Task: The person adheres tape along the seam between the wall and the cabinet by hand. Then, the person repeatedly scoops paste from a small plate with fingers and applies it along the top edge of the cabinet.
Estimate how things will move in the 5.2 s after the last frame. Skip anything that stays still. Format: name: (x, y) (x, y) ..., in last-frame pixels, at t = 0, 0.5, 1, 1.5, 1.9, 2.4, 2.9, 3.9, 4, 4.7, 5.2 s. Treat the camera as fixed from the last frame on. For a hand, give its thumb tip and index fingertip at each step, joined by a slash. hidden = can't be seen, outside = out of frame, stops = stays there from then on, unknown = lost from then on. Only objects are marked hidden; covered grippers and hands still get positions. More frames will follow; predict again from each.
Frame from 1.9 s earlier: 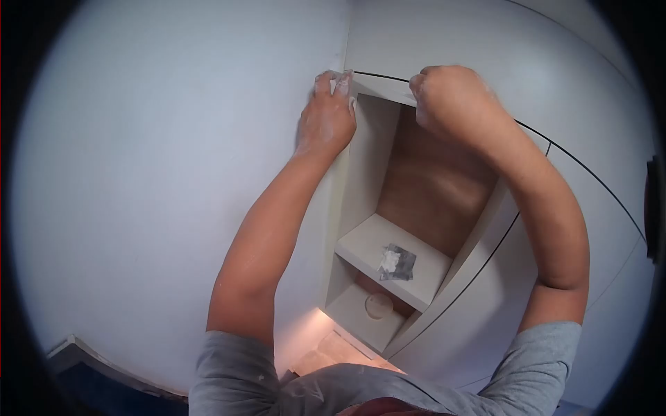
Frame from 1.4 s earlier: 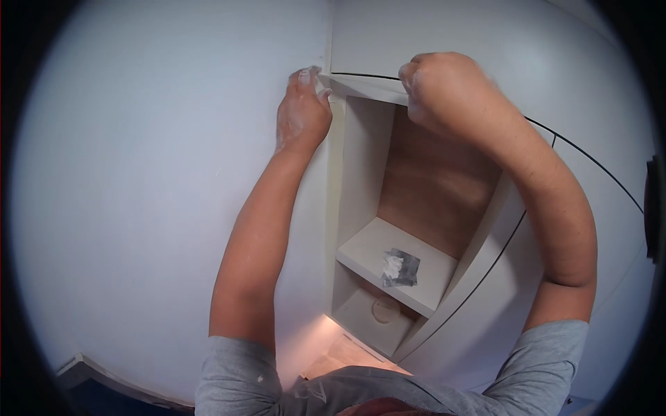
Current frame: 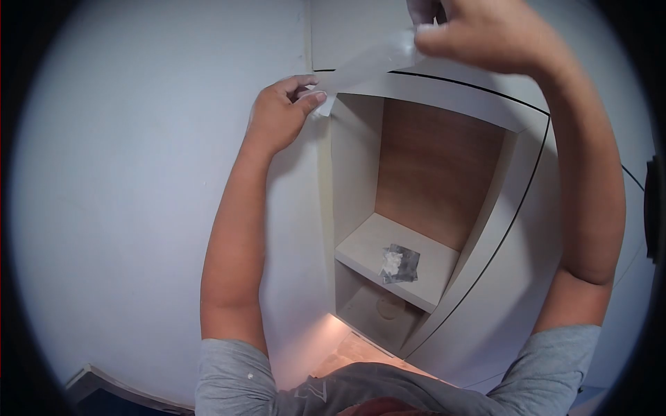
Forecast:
strip of white masking tape: (366, 68) (343, 43) (325, 30) (324, 29) (325, 33) (317, 36) (320, 37) (322, 35) (320, 36) (320, 42) (315, 46)
left hand: (321, 95)/(312, 88) (319, 95)/(316, 94) (317, 90)/(324, 78) (319, 81)/(321, 76) (319, 86)/(319, 82) (312, 90)/(312, 88) (318, 88)/(317, 86) (321, 89)/(320, 86) (321, 89)/(320, 86) (320, 90)/(321, 87) (314, 99)/(311, 89)
right hand: (435, 34)/(445, 31) outside outside outside outside outside outside outside outside (319, 4)/outside (313, 24)/outside

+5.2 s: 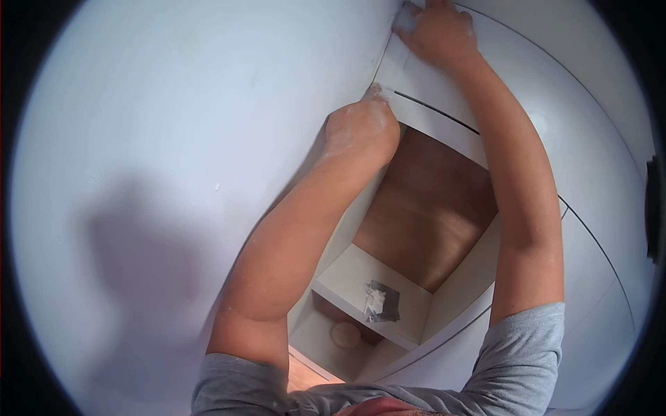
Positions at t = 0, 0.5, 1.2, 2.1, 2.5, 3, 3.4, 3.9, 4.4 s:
strip of white masking tape: (392, 50) (388, 52) (392, 48) (391, 48) (400, 37) stops
left hand: (377, 113)/(367, 96) (369, 126)/(370, 94) (365, 143)/(369, 89) (368, 144)/(373, 88) (363, 147)/(367, 93) (355, 207)/(358, 181) (373, 319)/(371, 324) (376, 300)/(375, 304) (360, 307)/(361, 307)
right hand: (403, 26)/(419, 4) (394, 52)/(405, 23) (405, 36)/(426, 6) (395, 66)/(417, 23) (398, 84)/(415, 39) (427, 329)/(434, 310) (392, 393)/(384, 400) (398, 387)/(389, 390) (407, 338)/(387, 335)

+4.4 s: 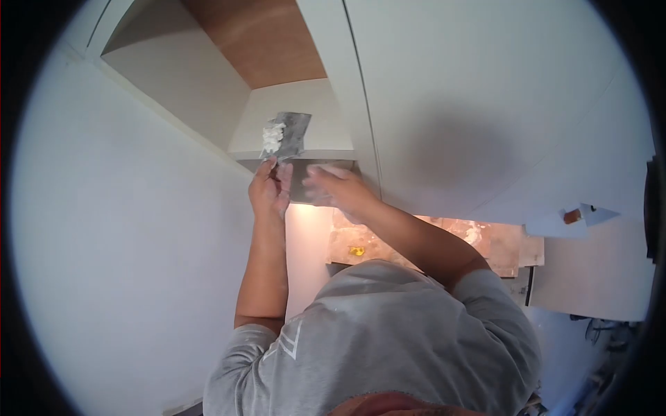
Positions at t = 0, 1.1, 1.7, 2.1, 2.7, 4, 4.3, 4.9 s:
gray metal plates with white paste: (284, 136) (325, 206) (324, 203) (324, 204) (335, 214) (332, 206) (330, 202) (328, 195)
left hand: (265, 161)/(270, 160) (271, 241)/(289, 214) (285, 238)/(306, 217) (280, 248)/(293, 226) unknown
right hand: (313, 170)/(308, 173) (343, 184)/(330, 192) (338, 179)/(325, 186) (337, 182)/(320, 187) (344, 190)/(328, 197) (337, 183)/(324, 192) (338, 181)/(326, 185) (339, 167)/(319, 179)

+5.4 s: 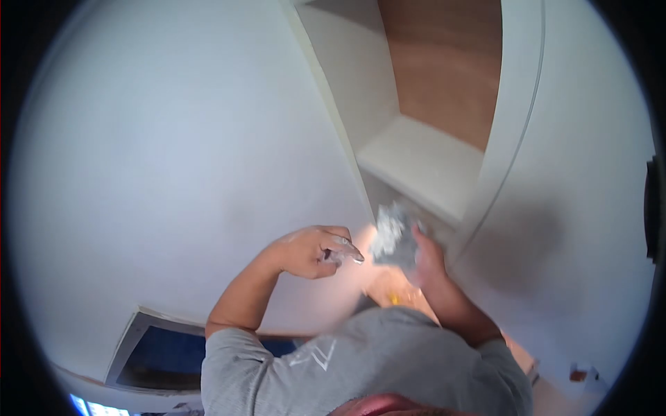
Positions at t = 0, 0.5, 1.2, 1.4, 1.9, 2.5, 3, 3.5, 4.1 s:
left hand: (333, 266)/(361, 254) outside outside (252, 23)/outside outside outside (250, 38)/outside (357, 276)/(373, 228) (367, 251)/(363, 230)
right hand: (414, 224)/(396, 221) (403, 229)/(391, 229) (404, 233)/(391, 233) (404, 235)/(391, 235) (404, 232)/(393, 232) (403, 233)/(393, 233) (404, 233)/(394, 232) (413, 221)/(392, 222) (421, 221)/(405, 218)

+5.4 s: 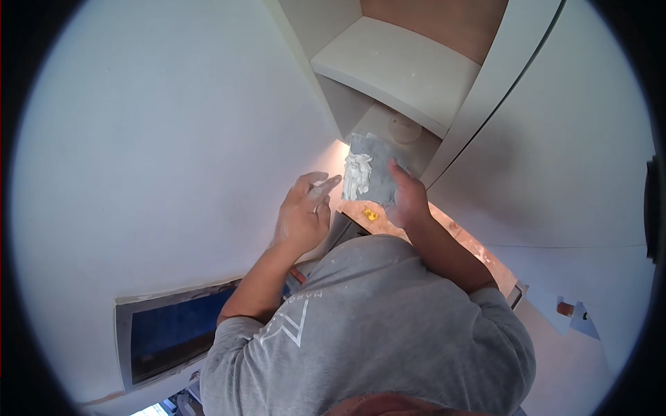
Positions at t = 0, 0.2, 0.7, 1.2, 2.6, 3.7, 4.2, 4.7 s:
gray metal plates with white paste: (369, 170) (369, 170) (372, 166) (368, 168) (386, 173) (397, 177) (386, 186) (390, 182)
left hand: (323, 201)/(337, 180) (323, 204)/(350, 186) (283, 164)/(301, 137) unknown
right hand: (393, 160)/(380, 157) (392, 160)/(380, 156) (389, 156)/(378, 153) (385, 157)/(376, 152) (406, 167)/(395, 160) (427, 175)/(416, 166) (406, 181)/(398, 176) (407, 176)/(397, 171)

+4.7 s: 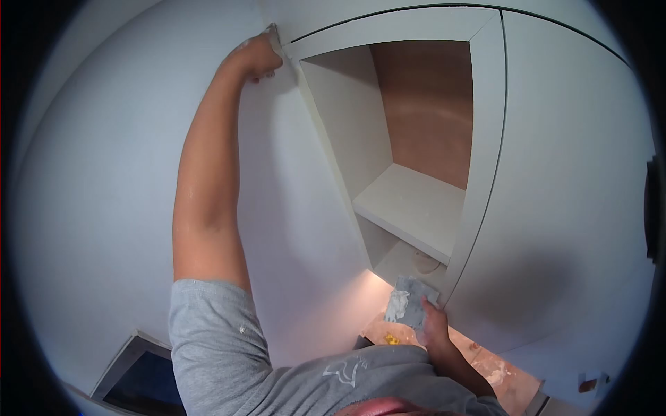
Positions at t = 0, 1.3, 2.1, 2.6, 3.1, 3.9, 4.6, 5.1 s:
gray metal plates with white paste: (410, 303) (407, 304) (410, 302) (430, 317) (453, 334) (468, 367) (478, 386) outside
left hand: (271, 60)/(273, 31) (259, 4)/outside (263, 7)/(261, 7) unknown

